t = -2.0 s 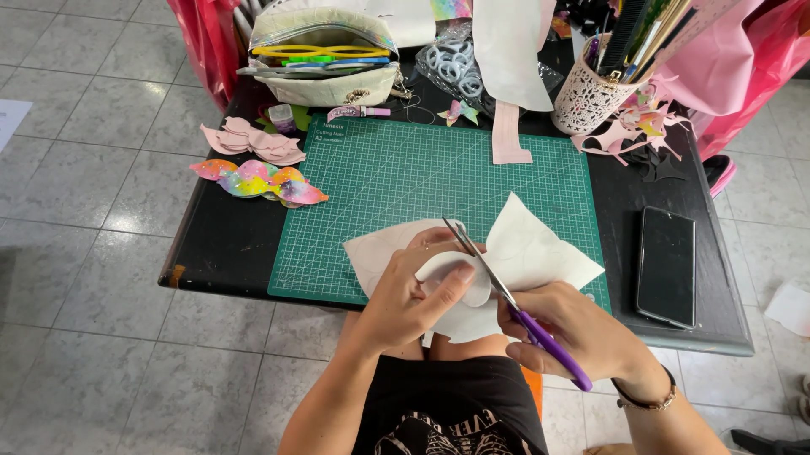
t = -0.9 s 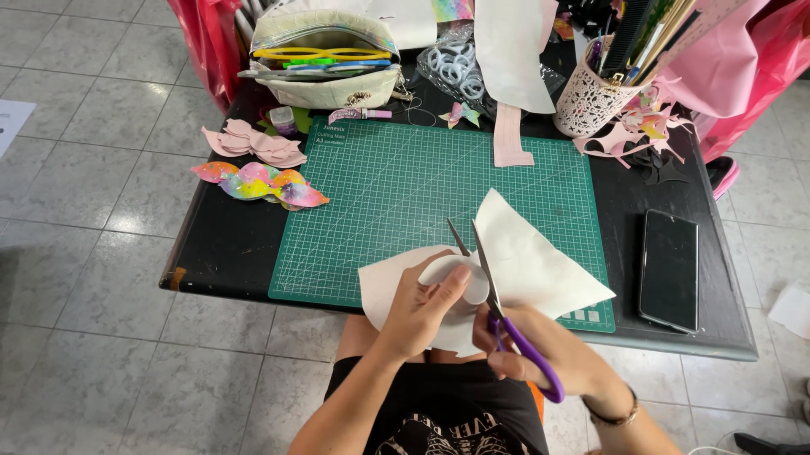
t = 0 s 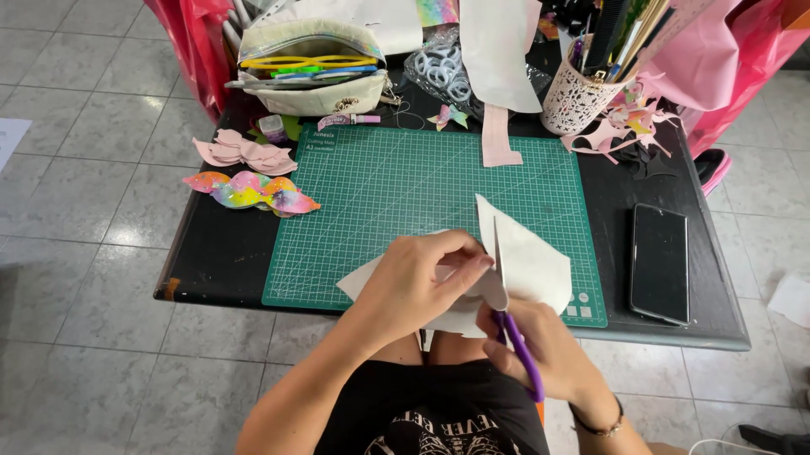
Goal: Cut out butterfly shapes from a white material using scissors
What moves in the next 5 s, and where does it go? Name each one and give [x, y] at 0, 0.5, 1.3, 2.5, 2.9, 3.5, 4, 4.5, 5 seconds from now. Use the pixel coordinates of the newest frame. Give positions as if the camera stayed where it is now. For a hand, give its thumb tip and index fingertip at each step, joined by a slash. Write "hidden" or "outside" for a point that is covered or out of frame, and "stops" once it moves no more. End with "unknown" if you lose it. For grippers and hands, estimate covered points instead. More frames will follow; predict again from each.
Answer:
purple-handled scissors: [504, 316] [478, 314] [461, 344] [472, 343] [472, 345] [491, 326] [478, 350] stops
large white sheet of material: [494, 272] [515, 279] [512, 297] [524, 294] [525, 295] [555, 257] [536, 285] stops
left hand: [487, 264]/[483, 269] [470, 270]/[473, 280] [453, 297]/[452, 316] [463, 289]/[477, 294] [467, 281]/[471, 291] [476, 269]/[474, 287] [465, 312]/[456, 325] [465, 319]/[462, 332] [461, 316]/[462, 329]
right hand: [483, 344]/[496, 342] [461, 350]/[468, 350] [434, 369]/[445, 385] [446, 366]/[455, 378] [448, 368]/[458, 381] [468, 357]/[472, 357] [456, 381]/[450, 384] [457, 385]/[449, 383] [457, 382]/[461, 387]

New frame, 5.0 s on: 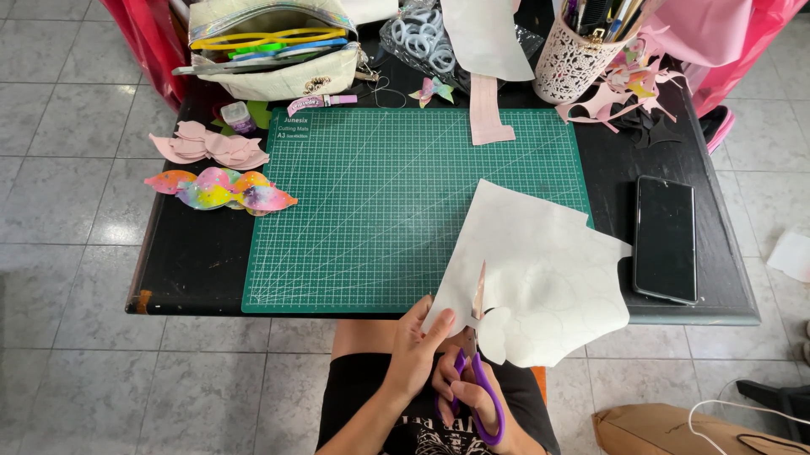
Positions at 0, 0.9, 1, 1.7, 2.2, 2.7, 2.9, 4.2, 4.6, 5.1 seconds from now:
purple-handled scissors: [470, 350] [471, 342] [470, 342] [466, 336] [468, 339] [466, 318] [468, 312] [478, 322] [482, 321] [491, 321]
large white sheet of material: [532, 270] [523, 269] [523, 271] [517, 271] [515, 273] [516, 267] [510, 267] [499, 265] stops
left hand: [451, 311]/[453, 324] [443, 309]/[445, 321] [443, 307]/[436, 325] [451, 305]/[448, 322] [446, 306]/[446, 320] [448, 295]/[457, 306] [444, 280]/[430, 324] [443, 278]/[453, 291] [449, 282]/[455, 299] [454, 285]/[468, 294]
right hand: [450, 382]/[455, 384] [450, 375]/[461, 378] [448, 374]/[460, 379] [449, 370]/[458, 371] [455, 375]/[468, 376] [439, 345]/[461, 353] [441, 350]/[460, 350] [456, 360]/[478, 367] [461, 361]/[482, 362] [473, 362]/[504, 355]

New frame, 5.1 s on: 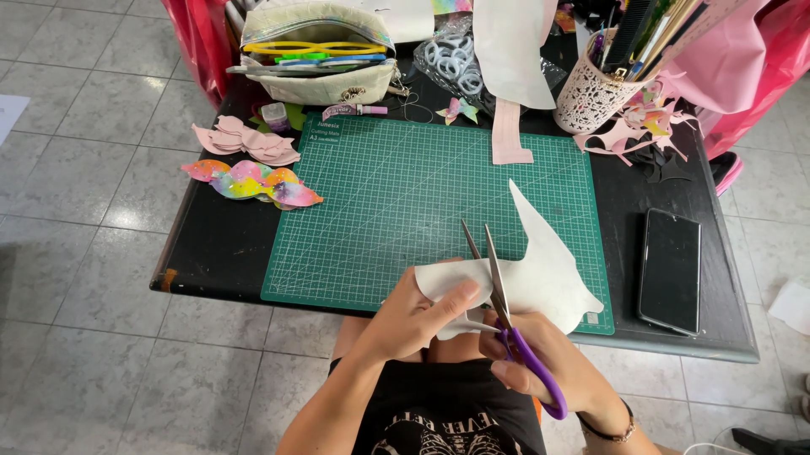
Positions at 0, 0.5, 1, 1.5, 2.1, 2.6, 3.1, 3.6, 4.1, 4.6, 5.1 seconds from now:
purple-handled scissors: [508, 327] [519, 331] [524, 329] [511, 300] [506, 310] [545, 304] [557, 294] [566, 294] [574, 296] [578, 303] [583, 309]
large white sheet of material: [521, 278] [522, 286] [526, 285] [524, 265] [494, 263] [493, 247] [513, 248] [508, 248] [500, 247] stops
left hand: [477, 288]/[488, 299] [480, 291]/[496, 299] [480, 291]/[488, 281] [499, 285]/[486, 242] [480, 233]/[485, 220] [549, 239]/[531, 253] [565, 248]/[544, 262] [563, 245]/[553, 239] [566, 246]/[542, 247] [562, 253]/[546, 246] [565, 263]/[549, 257]
right hand: [489, 363]/[516, 362] [502, 372]/[531, 366] [505, 368]/[533, 367] [478, 338]/[473, 317] [480, 353]/[499, 353] [509, 345]/[500, 340] [520, 332]/[501, 303] [530, 330]/[529, 331] [542, 332]/[555, 334] [548, 344]/[574, 340] [556, 350]/[579, 349]

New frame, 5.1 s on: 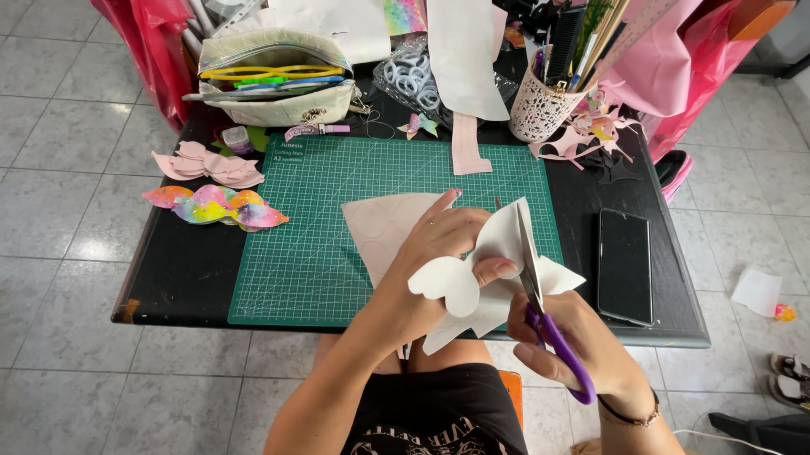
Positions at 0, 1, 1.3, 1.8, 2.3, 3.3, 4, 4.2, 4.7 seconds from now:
purple-handled scissors: [537, 308] [541, 305] [545, 307] [554, 309] [562, 309] [511, 305] [491, 308] [480, 311] [480, 307]
large white sheet of material: [453, 260] [452, 265] [453, 267] [454, 268] [455, 268] [450, 271] [459, 274] [446, 278] [439, 280]
left hand: [511, 266]/[498, 262] [510, 268]/[467, 268] [508, 274]/[471, 267] [510, 282]/[466, 272] [510, 285]/[467, 273] [501, 258]/[503, 251] [485, 275]/[424, 206] [464, 282]/[443, 215] [469, 252]/[474, 251]
right hand: [512, 349]/[536, 347] [516, 344]/[543, 340] [526, 346]/[550, 341] [537, 345]/[569, 337] [551, 343]/[574, 338] [479, 342]/[489, 340] [458, 340]/[462, 345] [449, 331]/[462, 333] [445, 329]/[458, 332]

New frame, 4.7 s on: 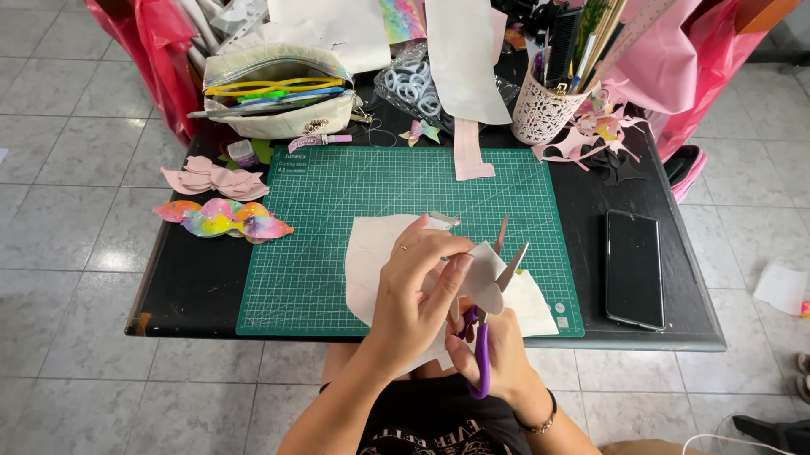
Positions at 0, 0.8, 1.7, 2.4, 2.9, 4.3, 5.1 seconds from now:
purple-handled scissors: [481, 313] [487, 359] [545, 333] [542, 267] stops
large white sheet of material: [437, 288] [434, 295] [429, 278] [408, 302] [401, 283] [407, 287] [412, 283]
green butterfly cutter: hidden hidden hidden hidden hidden [465, 209] [428, 261]
left hand: [466, 259]/[472, 257] [448, 222]/[453, 214] [459, 200]/[464, 187] [481, 270]/[469, 216] [477, 268]/[471, 211] [431, 271]/[411, 216] [437, 289]/[422, 242]
right hand: [446, 336]/[461, 338] [459, 386]/[479, 388] [510, 356]/[527, 363] [552, 301]/[545, 265] [409, 181]/[405, 169] [508, 213]/[504, 201] [646, 41]/[642, 42]

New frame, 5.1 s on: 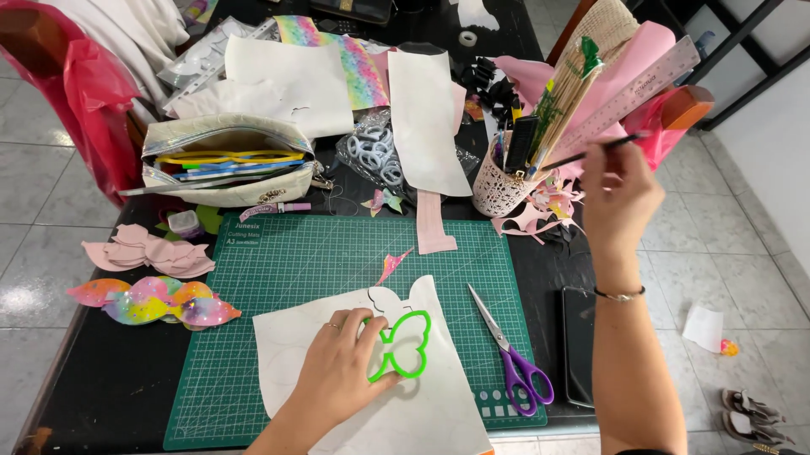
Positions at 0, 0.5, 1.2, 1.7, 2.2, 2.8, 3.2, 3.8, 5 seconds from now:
green butterfly cutter: [390, 346] [391, 345] [390, 327] [393, 325] [392, 323] [388, 321] [389, 320] [401, 294] [412, 292]
thin black paintbrush: [592, 152] [617, 202] [617, 270] [555, 147] [561, 140] hidden hidden hidden hidden
left hand: [399, 377]/[383, 326] [402, 379]/[380, 324] [407, 361]/[389, 311] [409, 355]/[390, 308] [408, 354]/[387, 308] [406, 352]/[385, 309] [405, 350]/[384, 305] [421, 320]/[399, 277] [430, 326]/[427, 269]
right hand: [597, 149]/[593, 149] [644, 194]/[624, 201] [590, 244]/[590, 246] [544, 164]/[549, 159] [562, 132]/[566, 119] [542, 159]/[540, 164] [540, 168]/[540, 174] [537, 162]/[543, 163] [449, 360]/[445, 329]

